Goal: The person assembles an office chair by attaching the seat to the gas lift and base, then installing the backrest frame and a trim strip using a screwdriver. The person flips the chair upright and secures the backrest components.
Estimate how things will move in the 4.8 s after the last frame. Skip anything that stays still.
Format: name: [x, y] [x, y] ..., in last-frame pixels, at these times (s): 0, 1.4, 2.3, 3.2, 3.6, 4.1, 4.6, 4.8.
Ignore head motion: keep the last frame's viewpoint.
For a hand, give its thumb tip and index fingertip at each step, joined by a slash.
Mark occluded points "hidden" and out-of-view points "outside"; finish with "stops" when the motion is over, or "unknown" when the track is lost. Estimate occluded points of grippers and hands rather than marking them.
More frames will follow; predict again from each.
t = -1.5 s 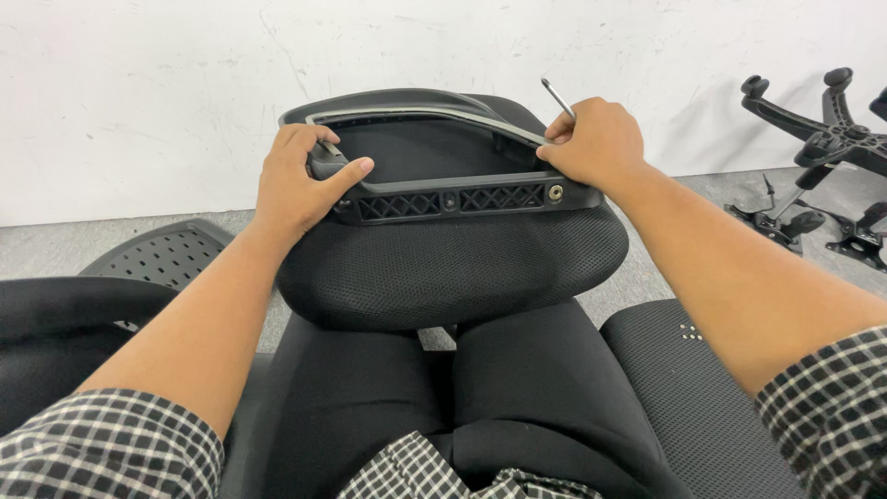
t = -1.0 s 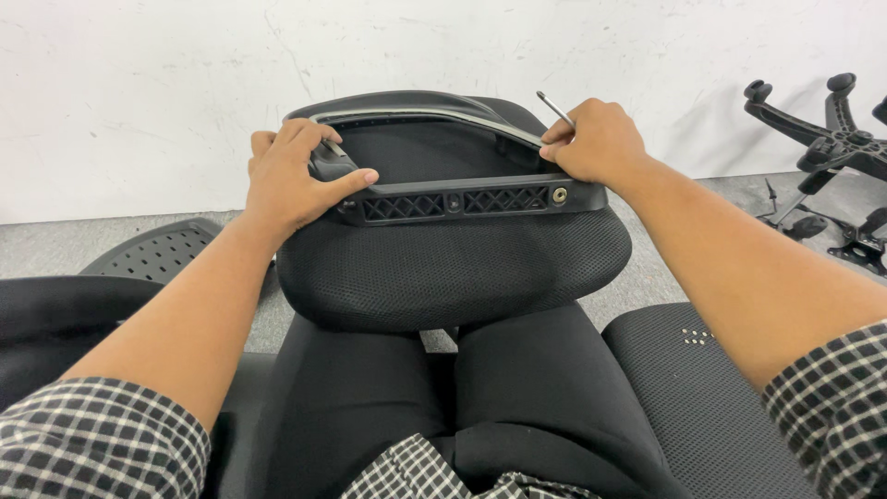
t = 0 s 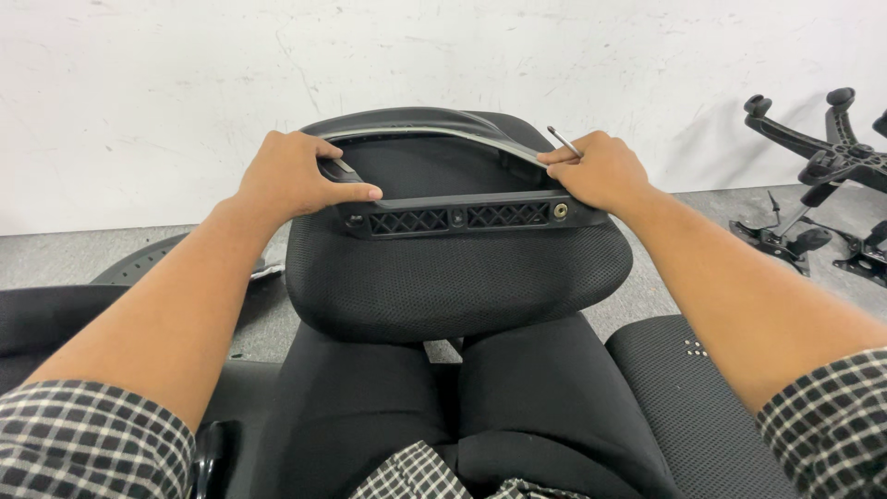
black plastic chair frame with grey trim: [443, 172] [441, 174] [439, 175] [437, 174] [436, 173] [435, 173] [428, 174] [426, 175]
black-handled screwdriver: [577, 152] [625, 215] [628, 220] [624, 219] [623, 217] [622, 223] [615, 235] [612, 242]
left hand: [373, 205]/[330, 158] [365, 171]/[335, 154] [364, 169]/[334, 151] [362, 167]/[334, 149] [351, 142]/[343, 147] [338, 150]/[329, 162] [376, 160]/[334, 130] [475, 203]/[466, 205]
right hand: [556, 172]/[546, 162] [582, 179]/[552, 170] [585, 180]/[557, 168] [582, 184]/[561, 167] [574, 180]/[561, 174] [571, 183]/[563, 176] [559, 197]/[559, 187] [554, 196]/[556, 193]

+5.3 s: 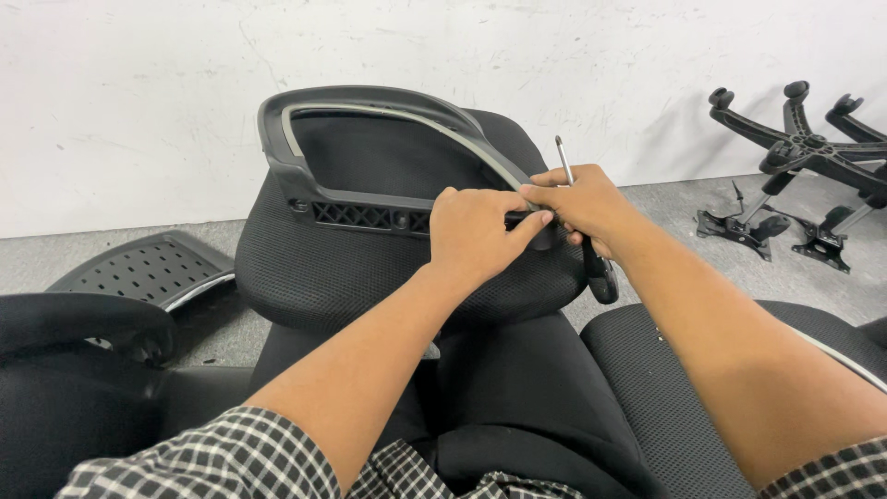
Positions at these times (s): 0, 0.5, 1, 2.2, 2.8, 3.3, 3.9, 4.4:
black plastic chair frame with grey trim: [399, 166] [397, 166] [397, 164] [393, 165] [394, 164] [394, 165] [383, 166] [378, 177]
black-handled screwdriver: [585, 230] [601, 146] [578, 117] [560, 117] [557, 118] [558, 117] [539, 109] [529, 119]
black mesh seat cushion: [410, 237] [410, 237] [410, 237] [410, 237] [410, 237] [410, 237] [378, 233] [364, 242]
left hand: [549, 217]/[523, 218] [541, 238]/[519, 217] [540, 239]/[520, 216] [542, 239]/[510, 226] [540, 238]/[509, 225] [539, 237]/[506, 227] [515, 241]/[471, 243] [492, 258]/[444, 262]
right hand: [526, 190]/[530, 193] [594, 55]/[553, 117] [579, 29]/[538, 95] [544, 137]/[536, 148] [538, 141]/[538, 150] [538, 143]/[539, 154] [516, 134]/[511, 144] [504, 148]/[495, 149]

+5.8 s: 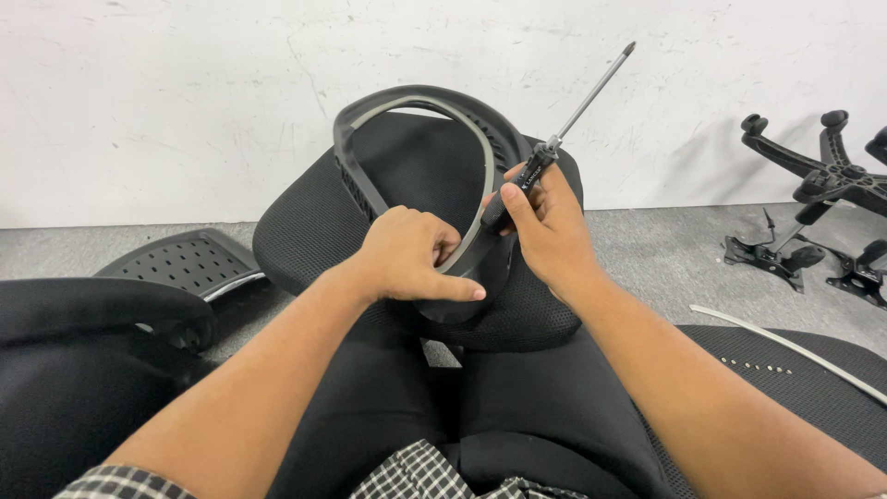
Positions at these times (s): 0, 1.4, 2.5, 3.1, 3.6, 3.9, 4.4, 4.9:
black plastic chair frame with grey trim: [430, 191] [478, 193] [466, 194] [467, 195] [462, 196] [462, 196] [471, 198] [471, 201]
black-handled screwdriver: [549, 148] [509, 139] [520, 123] [517, 121] [507, 119] [527, 120] [504, 129] [516, 137]
left hand: [476, 296]/[422, 273] [460, 300]/[451, 239] [488, 287]/[449, 253] [475, 292]/[441, 246] [457, 297]/[421, 250] [509, 291]/[454, 235] [500, 291]/[454, 229] [483, 262]/[428, 229]
right hand: [508, 187]/[508, 180] [476, 187]/[481, 171] [489, 170]/[492, 156] [490, 177]/[492, 168] [484, 175]/[494, 168] [499, 173]/[515, 163] [483, 182]/[489, 169] [491, 184]/[491, 176]

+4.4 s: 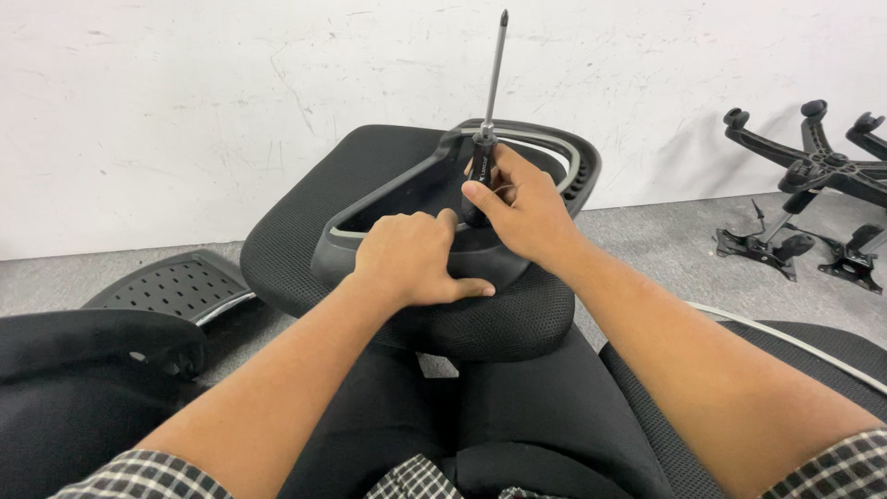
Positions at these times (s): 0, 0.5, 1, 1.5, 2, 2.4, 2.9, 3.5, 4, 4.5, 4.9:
black-handled screwdriver: [486, 134] [499, 141] [533, 145] [517, 138] [520, 143] [510, 147] [510, 147] [525, 151] [538, 142] [540, 151] [536, 152]
left hand: [490, 296]/[443, 235] [471, 267]/[417, 236] [490, 271]/[425, 222] [486, 268]/[432, 217] [486, 263]/[447, 212] [484, 265]/[450, 214] [487, 261]/[454, 220] [501, 298]/[463, 226] [496, 294]/[468, 225] [493, 291]/[473, 226] [485, 288]/[476, 228]
right hand: [468, 187]/[474, 175] [477, 189]/[477, 181] [489, 178]/[488, 168] [475, 176]/[480, 162] [481, 182]/[484, 173] [479, 192]/[487, 182] [480, 194]/[493, 182] [497, 198]/[505, 185] [504, 187]/[518, 169] [505, 197]/[516, 178] [504, 198]/[516, 178]

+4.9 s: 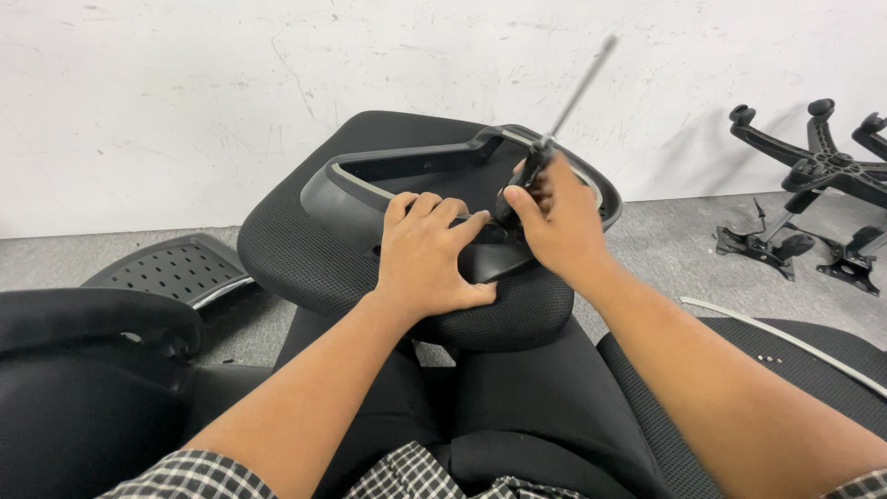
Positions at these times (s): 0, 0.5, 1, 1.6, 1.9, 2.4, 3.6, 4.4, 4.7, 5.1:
black-handled screwdriver: [545, 144] [575, 139] [541, 141] [542, 143] [546, 143] [537, 146] [548, 146] [558, 149] [557, 151] [545, 135]
left hand: [490, 282]/[482, 221] [479, 280]/[475, 214] [459, 266]/[474, 207] [507, 286]/[476, 208] [498, 278]/[479, 214] [490, 274]/[470, 211] [472, 285]/[461, 212] [473, 280]/[460, 213] stops
right hand: [510, 191]/[523, 170] [524, 173]/[546, 154] [505, 182]/[520, 159] [506, 187]/[521, 167] [506, 186]/[516, 172] [488, 208]/[504, 180] [496, 209]/[514, 180] [505, 208]/[522, 186] [499, 205]/[516, 191] [490, 186]/[506, 172]

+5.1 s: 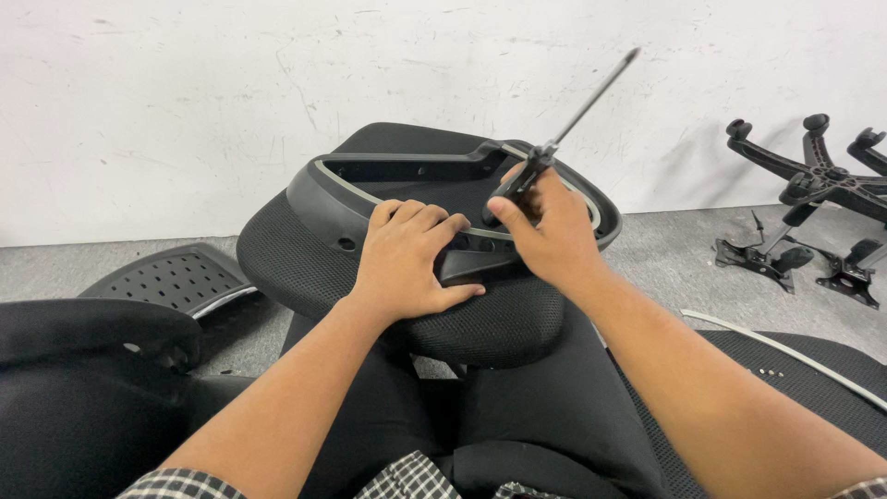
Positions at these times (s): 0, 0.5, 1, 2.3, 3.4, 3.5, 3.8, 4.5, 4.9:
black-handled screwdriver: [547, 151] [546, 145] [543, 158] [528, 167] [545, 182] [547, 182] [569, 190] [555, 182] [571, 188]
left hand: [481, 292]/[459, 227] [481, 293]/[462, 226] [488, 301]/[462, 225] [466, 292]/[459, 230] [479, 296]/[468, 241] [480, 296]/[469, 242] [470, 296]/[461, 245] [482, 247]/[458, 248] [471, 248]/[461, 251]
right hand: [493, 200]/[509, 186] [493, 194]/[506, 176] [502, 213]/[512, 199] [488, 225]/[496, 207] [495, 235]/[502, 219] [495, 235]/[503, 218] [518, 242]/[526, 229] [510, 239]/[518, 227] [513, 228]/[514, 211]

